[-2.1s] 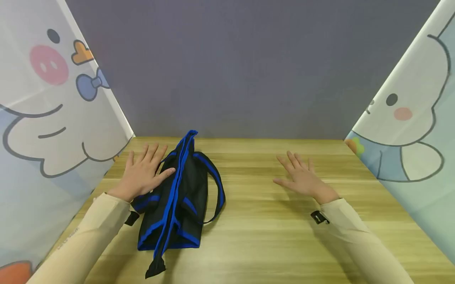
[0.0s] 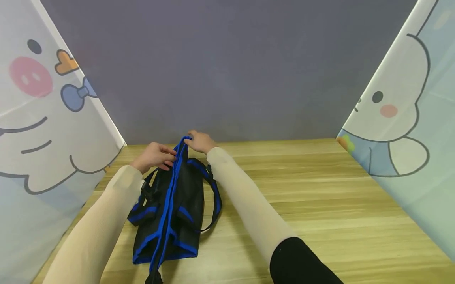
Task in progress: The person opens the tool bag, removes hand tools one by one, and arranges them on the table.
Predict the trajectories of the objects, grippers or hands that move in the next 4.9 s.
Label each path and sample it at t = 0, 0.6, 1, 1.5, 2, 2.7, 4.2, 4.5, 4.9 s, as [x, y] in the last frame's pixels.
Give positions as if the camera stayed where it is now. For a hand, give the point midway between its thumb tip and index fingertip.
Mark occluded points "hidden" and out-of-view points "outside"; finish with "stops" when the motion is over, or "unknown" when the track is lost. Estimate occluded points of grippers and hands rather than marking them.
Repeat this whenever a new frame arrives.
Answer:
right hand: [183, 135] [186, 142] [187, 148] [192, 142] [187, 140] [180, 147] [172, 158] [170, 166] [171, 172]

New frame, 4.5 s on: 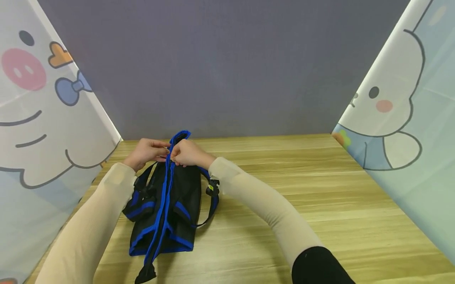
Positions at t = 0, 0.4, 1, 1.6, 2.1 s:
right hand: [168, 161] [168, 167] [164, 186] [161, 212] [160, 230]

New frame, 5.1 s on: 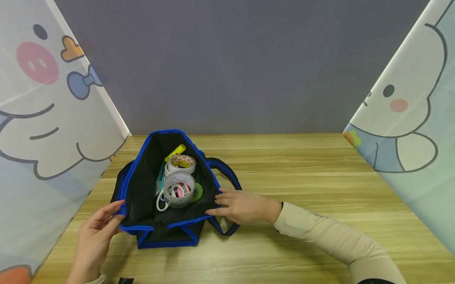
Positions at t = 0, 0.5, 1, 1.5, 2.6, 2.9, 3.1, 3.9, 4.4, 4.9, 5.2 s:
wide clear tape roll: [179, 189] [179, 189] [179, 189] [179, 189] [179, 189] [176, 193] [176, 193] [171, 184] [187, 164] [216, 149] [231, 143]
right hand: [214, 217] [215, 223] [213, 219] [201, 201] [181, 181] [177, 184] [178, 184] [176, 175] [193, 155] [224, 142] [239, 138]

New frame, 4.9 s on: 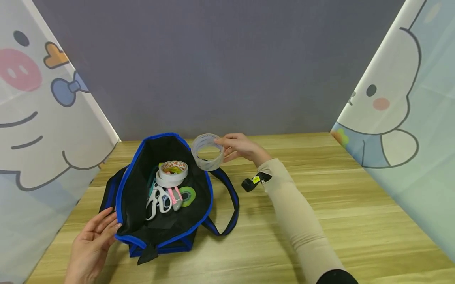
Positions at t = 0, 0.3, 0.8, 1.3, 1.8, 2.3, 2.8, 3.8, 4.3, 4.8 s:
wide clear tape roll: [208, 152] [222, 145] [236, 143] [239, 150] stops
right hand: [215, 144] [230, 140] [243, 139] [249, 145] [250, 147] [251, 149] [251, 143] [186, 140] [168, 155] [180, 161]

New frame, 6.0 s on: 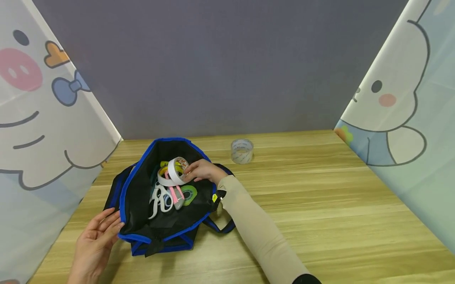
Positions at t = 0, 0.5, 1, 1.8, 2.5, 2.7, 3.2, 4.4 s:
white tape roll with red-patterned core: [178, 170] [177, 171] [178, 170] [185, 161] [192, 155] [196, 154] [211, 148] [258, 141]
right hand: [179, 179] [176, 184] [174, 185] [182, 164] [194, 153] [200, 151] [217, 146] [268, 142]

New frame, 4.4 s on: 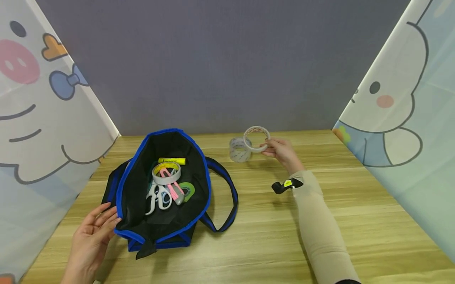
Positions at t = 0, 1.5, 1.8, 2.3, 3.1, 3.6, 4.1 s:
white tape roll with red-patterned core: [257, 139] [265, 151] stops
right hand: [266, 140] [274, 155] [275, 155] [276, 153] [250, 140] [213, 139] [177, 149]

